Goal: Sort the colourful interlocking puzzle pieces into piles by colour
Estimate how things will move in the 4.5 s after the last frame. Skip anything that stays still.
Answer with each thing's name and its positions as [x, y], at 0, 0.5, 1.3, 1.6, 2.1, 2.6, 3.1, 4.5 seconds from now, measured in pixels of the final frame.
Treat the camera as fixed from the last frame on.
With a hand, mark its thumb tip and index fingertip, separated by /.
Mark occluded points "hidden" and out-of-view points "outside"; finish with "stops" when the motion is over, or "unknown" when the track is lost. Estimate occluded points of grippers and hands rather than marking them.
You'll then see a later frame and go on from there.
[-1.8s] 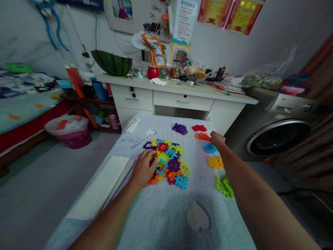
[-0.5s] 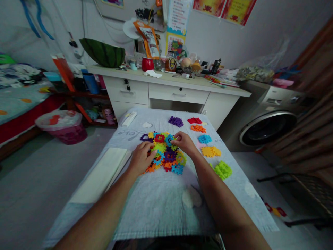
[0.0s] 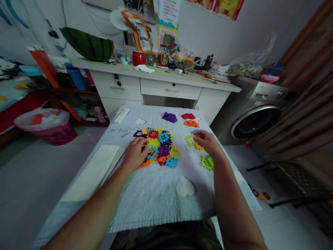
lime green open frame piece: [190, 141] [211, 160] hidden hidden hidden hidden hidden hidden
lime green open frame piece: [175, 152] [175, 152] [175, 152] [176, 152] [199, 154] [222, 158] hidden hidden
left hand: [150, 146]/[149, 142] [150, 146]/[150, 143] [158, 159]/[156, 142] [157, 157]/[155, 142] [154, 153]/[153, 141] [154, 153]/[153, 140] [151, 152]/[152, 137] [147, 147]/[147, 136]
right hand: [193, 138]/[193, 136] [213, 157]/[212, 157] [179, 157]/[175, 146] [182, 156]/[178, 148] [205, 149]/[205, 145] [228, 158]/[228, 155] [210, 150]/[209, 148] [211, 157]/[210, 155]

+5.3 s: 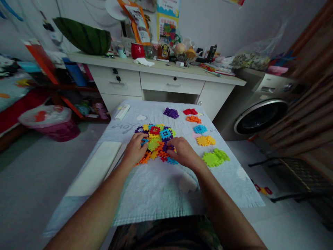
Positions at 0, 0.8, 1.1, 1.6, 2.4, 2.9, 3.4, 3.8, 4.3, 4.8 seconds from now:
lime green solid square piece: [154, 144] [189, 143] [214, 155] [213, 157] [213, 157] [213, 157] [213, 157] [213, 157] [213, 157] hidden
blue square piece: [166, 133] [166, 133] [166, 133] [166, 133] [165, 135] [196, 122] [205, 128] [204, 128] [204, 128] hidden
lime green gear piece: hidden hidden hidden hidden hidden [173, 132] [173, 132] [173, 132] [174, 131] [181, 125]
right hand: [168, 152]/[166, 149] [194, 141]/[192, 135] [218, 153]/[215, 151] [215, 149]/[214, 146] [165, 140]/[164, 130] [196, 125]/[195, 120] [208, 129]/[207, 125] [180, 128]/[178, 125] [175, 135]/[172, 128] [185, 124]/[184, 121]

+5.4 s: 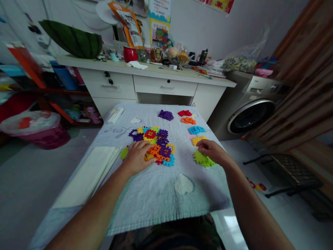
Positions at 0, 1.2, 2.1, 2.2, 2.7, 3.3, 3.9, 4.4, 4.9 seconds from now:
purple square piece: [165, 151] [164, 152] [167, 129] [167, 122] [162, 114] stops
purple square window piece: hidden hidden hidden hidden [161, 131] [161, 131] [159, 132] [156, 128] [160, 121]
left hand: [155, 158]/[154, 147] [153, 153]/[153, 146] [149, 145]/[147, 137] [149, 143]/[148, 136] [142, 139]/[141, 135] [144, 140]/[141, 135] stops
right hand: [199, 149]/[197, 148] [164, 159]/[163, 150] [167, 135]/[166, 127] [169, 128]/[168, 121] [167, 120]/[165, 113] [159, 129]/[157, 129] [165, 134]/[162, 132] [160, 129]/[161, 127] [165, 123]/[167, 121]

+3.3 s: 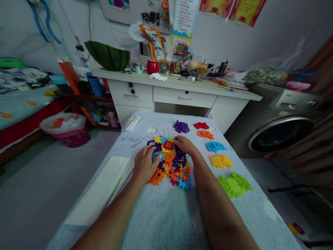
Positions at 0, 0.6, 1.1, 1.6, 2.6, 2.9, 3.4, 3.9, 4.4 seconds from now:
purple square window piece: [178, 147] [177, 147] [175, 143] [178, 135] [184, 131] [184, 129] [184, 129] hidden hidden
purple ring gear piece: hidden hidden hidden [175, 146] [175, 146] [175, 146] [175, 141] [179, 125] [177, 126]
right hand: [175, 142]/[173, 142] [181, 149]/[177, 145] [178, 143]/[179, 141] [182, 136]/[184, 134] [184, 140]/[182, 132] [178, 144]/[176, 141] [178, 141]/[180, 139] [183, 127]/[182, 126] [181, 129]/[178, 127]

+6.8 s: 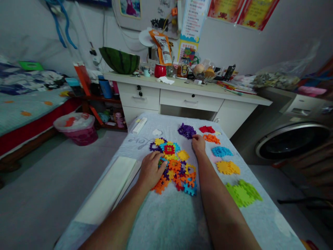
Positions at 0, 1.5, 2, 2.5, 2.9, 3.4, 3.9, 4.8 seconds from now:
red square piece: [169, 149] [204, 126] [206, 127] stops
lime green gear piece: hidden [172, 147] [172, 147] [172, 147] [172, 147] [174, 147] [216, 153] [248, 190]
right hand: [194, 140]/[192, 136] [205, 126]/[207, 125] [208, 130]/[207, 129] unknown

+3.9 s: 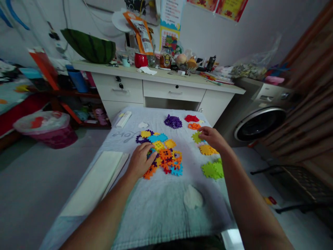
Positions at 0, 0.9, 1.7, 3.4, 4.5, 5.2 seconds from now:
lime green gear piece: [197, 138] [224, 165] stops
orange puzzle piece: hidden [167, 155] [167, 155] hidden [200, 127] [200, 127]
yellow open frame piece: [177, 156] [177, 156] [177, 156] [177, 156] [177, 153] [216, 144]
right hand: [198, 136]/[196, 134] [224, 161]/[220, 157] [189, 163]/[186, 156] unknown

